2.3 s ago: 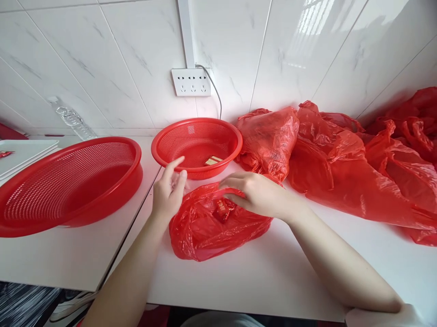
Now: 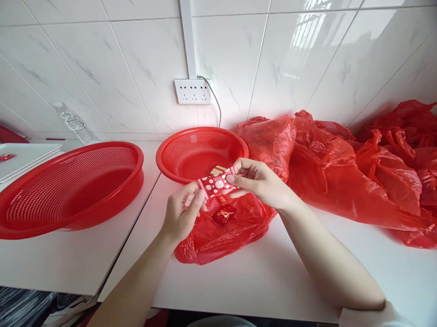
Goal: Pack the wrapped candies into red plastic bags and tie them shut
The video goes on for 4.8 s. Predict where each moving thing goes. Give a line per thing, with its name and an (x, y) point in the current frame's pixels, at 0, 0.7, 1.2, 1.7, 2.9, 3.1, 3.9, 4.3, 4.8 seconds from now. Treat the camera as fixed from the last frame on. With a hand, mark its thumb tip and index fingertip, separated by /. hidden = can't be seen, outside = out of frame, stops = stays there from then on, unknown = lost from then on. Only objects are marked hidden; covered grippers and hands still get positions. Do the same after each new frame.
small red plastic basket: (202, 155) (202, 155) (202, 155) (202, 155) (202, 155) (202, 155) (198, 155) (196, 155) (200, 147)
red polka-dot candy packet: (217, 184) (219, 190) (220, 194) (217, 191) (221, 200) (225, 201) (216, 225) stops
left hand: (204, 191)/(206, 200) (212, 196)/(213, 205) (215, 200)/(219, 191) (216, 197)/(219, 193) (207, 194)/(206, 211) (211, 200)/(211, 216) (194, 180)/(188, 184) (191, 180)/(186, 183) (187, 176)/(181, 164)
right hand: (228, 181)/(234, 178) (228, 203)/(220, 204) (232, 182)/(219, 181) (229, 198)/(217, 184) (224, 196)/(217, 200) (226, 196)/(216, 195) (217, 164)/(217, 164) (210, 181)/(208, 174) (223, 171)/(210, 162)

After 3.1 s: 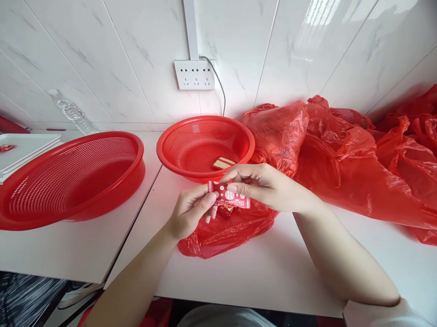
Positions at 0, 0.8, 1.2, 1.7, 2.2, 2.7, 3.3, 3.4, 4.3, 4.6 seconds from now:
small red plastic basket: (206, 147) (199, 145) (197, 145) (202, 136) stops
red polka-dot candy packet: (229, 194) (219, 218) stops
red cartoon-printed snack packet: (223, 163) (220, 162) (214, 163) (218, 157) (238, 170) (237, 151) (230, 150) (229, 150) (231, 166) (237, 161)
left hand: (214, 195)/(214, 211) (195, 172)/(189, 176) (192, 173)/(187, 176) (188, 167)/(182, 156) (205, 159)/(219, 155) (239, 165)/(233, 163) (225, 152)/(226, 159) (227, 156)/(225, 161) (231, 158)/(225, 169) (238, 164)/(230, 174)
right hand: (231, 191)/(220, 189) (220, 155)/(220, 156) (212, 173)/(211, 165) (227, 162)/(212, 153) (256, 165)/(247, 144) (249, 158)/(242, 148) (242, 163)/(235, 160) (242, 164)/(234, 158) (244, 167)/(234, 163) (246, 161)/(243, 161)

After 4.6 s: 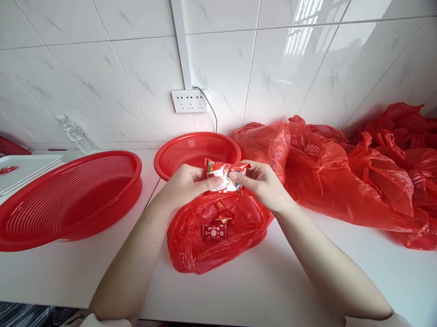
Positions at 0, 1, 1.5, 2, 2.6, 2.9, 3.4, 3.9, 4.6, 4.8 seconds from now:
red cartoon-printed snack packet: (225, 177) (226, 174) (222, 167) (223, 172) (226, 173) (225, 171) (220, 166) (229, 157) (222, 169) (219, 168)
left hand: (224, 181)/(219, 189) (224, 182)/(230, 174) (224, 176)/(223, 177) (232, 185)/(229, 184) (231, 188)/(227, 188) (230, 192)/(229, 186) (226, 178)/(227, 179) (224, 183)/(226, 176) (221, 193)/(227, 176) (226, 183)/(228, 170)
right hand: (230, 178)/(229, 178) (228, 187)/(220, 181) (229, 178)/(222, 178) (230, 181)/(227, 186) (232, 185)/(229, 185) (229, 183)/(229, 185) (243, 165)/(238, 181) (249, 159)/(247, 173) (236, 174)/(238, 178) (233, 179)/(236, 181)

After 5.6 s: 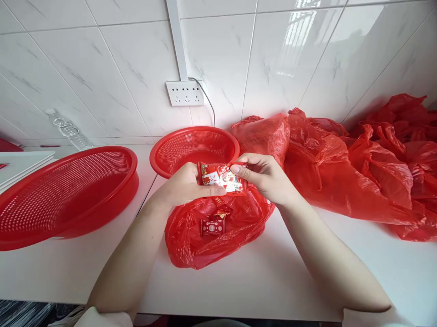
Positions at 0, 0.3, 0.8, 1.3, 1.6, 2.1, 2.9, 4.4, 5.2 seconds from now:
small red plastic basket: (195, 152) (195, 152) (195, 152) (195, 152) (195, 152) (195, 152) (195, 152) (190, 157) (188, 157)
large red plastic basket: (66, 195) (66, 195) (66, 195) (66, 195) (66, 195) (66, 195) (50, 200) (60, 200) (60, 200)
red cartoon-printed snack packet: (222, 178) (221, 178) (222, 166) (222, 167) (224, 169) (227, 166) (256, 146) (234, 168) (213, 192)
left hand: (227, 192)/(227, 182) (219, 167)/(218, 175) (221, 166)/(221, 164) (224, 180)/(224, 169) (227, 180)/(227, 168) (224, 180)/(223, 170) (129, 197)/(126, 192) (186, 198)/(183, 186) (190, 206)/(185, 181)
right hand: (233, 170)/(233, 175) (233, 168)/(233, 173) (230, 175)/(220, 167) (227, 178)/(223, 173) (227, 174)/(224, 172) (224, 185)/(219, 169) (247, 159)/(247, 150) (229, 177)/(231, 171) (212, 196)/(216, 196)

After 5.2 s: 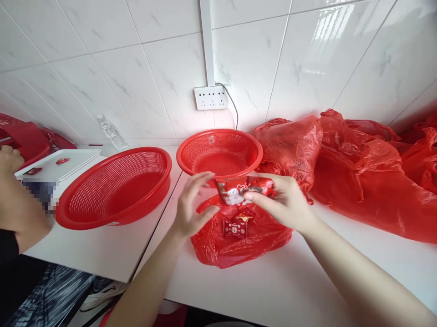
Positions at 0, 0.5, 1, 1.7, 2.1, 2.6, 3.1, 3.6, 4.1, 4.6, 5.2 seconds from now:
red cartoon-printed snack packet: (244, 191) (233, 206) (223, 189) (214, 188) (215, 191) (215, 188) (217, 190) (224, 190) (222, 189) (223, 192) (222, 193)
left hand: (219, 203)/(214, 179) (233, 218)/(233, 220) (222, 201)/(223, 202) (222, 199)/(224, 191) (223, 201)/(224, 194) (221, 198)/(223, 192) (211, 191)/(216, 189) (218, 201)/(223, 198) (217, 199)/(222, 196) (216, 198)/(220, 195) (214, 198)/(215, 200)
right hand: (245, 194)/(247, 195) (232, 200)/(229, 198) (231, 200)/(223, 191) (227, 197)/(223, 193) (227, 199)/(232, 204) (227, 197)/(229, 201) (226, 193)/(224, 196) (227, 195)/(229, 196) (228, 194)/(226, 193) (228, 202)/(230, 201) (231, 200)/(227, 192)

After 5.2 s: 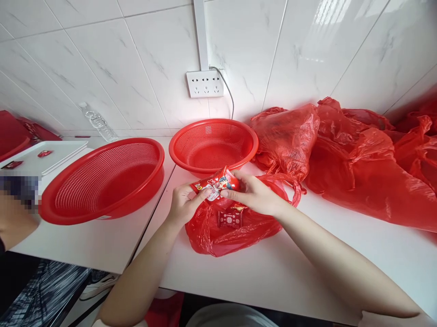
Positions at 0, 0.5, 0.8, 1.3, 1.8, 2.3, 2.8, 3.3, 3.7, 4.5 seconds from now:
small red plastic basket: (213, 146) (213, 146) (213, 146) (210, 147) (211, 147) (210, 149) (211, 150) (212, 149) (212, 149) (226, 143)
red polka-dot candy packet: (229, 219) (229, 219) (229, 219) (231, 218) (231, 217) (232, 217) (233, 196) (245, 188) (240, 191) (238, 216)
red cartoon-printed snack packet: (216, 185) (239, 186) (243, 199) (237, 215) (229, 219) hidden hidden hidden hidden hidden
left hand: (209, 191)/(209, 192) (220, 196)/(222, 182) (212, 189)/(215, 184) (208, 185)/(205, 176) (210, 187)/(207, 180) (208, 185)/(205, 178) (202, 181)/(201, 169) (201, 181)/(200, 168) (198, 179)/(200, 178) (209, 195)/(210, 192)
right hand: (225, 192)/(222, 184) (249, 185)/(247, 181) (245, 186)/(252, 193) (242, 163)/(237, 167) (229, 224)/(226, 215) (241, 204)/(239, 204) (241, 204)/(227, 195) (249, 201)/(242, 179) (246, 207)/(245, 193) (221, 185)/(217, 176)

